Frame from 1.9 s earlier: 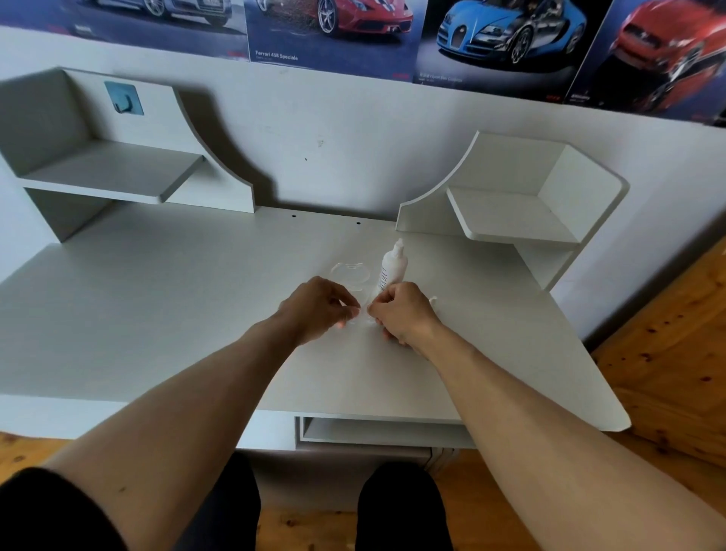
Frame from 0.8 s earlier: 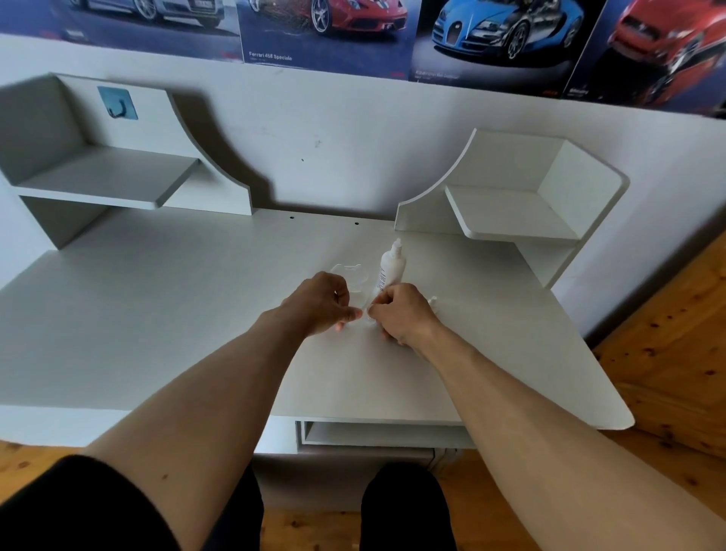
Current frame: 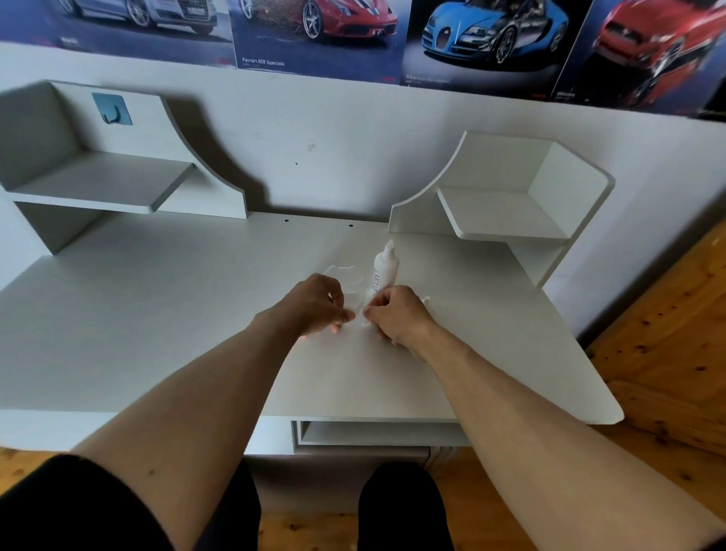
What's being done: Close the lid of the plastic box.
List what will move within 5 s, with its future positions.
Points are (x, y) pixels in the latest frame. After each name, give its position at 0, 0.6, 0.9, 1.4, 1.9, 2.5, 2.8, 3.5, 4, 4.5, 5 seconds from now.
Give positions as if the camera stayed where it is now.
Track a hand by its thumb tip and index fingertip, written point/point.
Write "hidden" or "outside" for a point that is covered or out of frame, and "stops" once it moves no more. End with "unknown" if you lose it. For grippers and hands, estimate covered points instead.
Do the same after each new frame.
small translucent contact lens case: (358, 318) (359, 319) (359, 318) (356, 319) (357, 320) (356, 320) (356, 317) (343, 293) (343, 296) stops
left hand: (352, 312)/(339, 315) (357, 312)/(339, 319) (357, 308)/(341, 318) (354, 313)/(354, 311) (355, 314)/(348, 316) (353, 321)/(353, 313) (351, 326)/(350, 312) (333, 293)/(336, 283) (332, 297)/(334, 285) (338, 313)/(333, 262) (339, 309)/(338, 269)
right hand: (367, 311)/(367, 318) (363, 312)/(369, 314) (362, 312)/(368, 313) (361, 314)/(358, 311) (359, 314)/(358, 310) (360, 315)/(357, 305) (365, 319)/(363, 312) (356, 295)/(353, 287) (357, 298)/(353, 285) (361, 292)/(360, 278) (353, 304)/(351, 287)

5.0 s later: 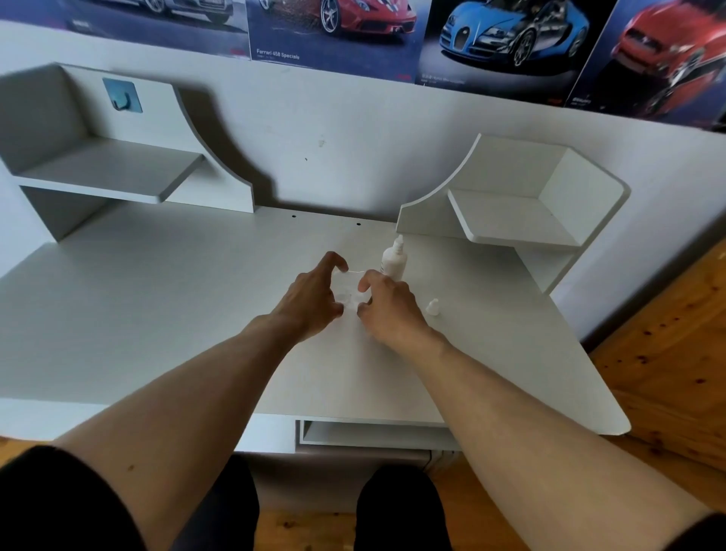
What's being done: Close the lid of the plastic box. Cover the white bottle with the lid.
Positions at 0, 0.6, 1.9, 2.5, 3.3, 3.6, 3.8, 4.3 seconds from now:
small white bottle cap: (433, 307) (433, 307) hidden hidden (419, 243) (415, 252) stops
left hand: (347, 308)/(347, 268) (349, 305)/(343, 287) (383, 265)/(365, 260) (406, 276)/(394, 259) (410, 283)/(401, 260) stops
right hand: (361, 304)/(359, 286) (365, 287)/(363, 291) (382, 285)/(389, 291) (433, 311)/(434, 296) (426, 237)/(413, 235) (420, 248)/(401, 248) (412, 244)/(407, 246) (411, 232)/(413, 250)

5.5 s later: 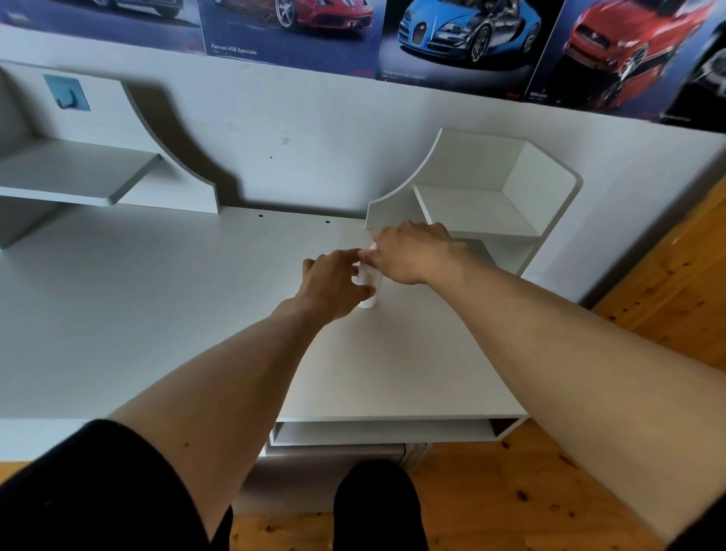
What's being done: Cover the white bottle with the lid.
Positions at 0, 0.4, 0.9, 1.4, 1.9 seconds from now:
left hand: (372, 281)/(369, 254) (378, 283)/(373, 255) (379, 283)/(370, 262) (369, 283)/(367, 282) (378, 296)/(353, 251)
right hand: (362, 245)/(379, 244) (370, 248)/(377, 252) (367, 245)/(380, 253) (373, 248)/(376, 252) (374, 214)/(395, 244)

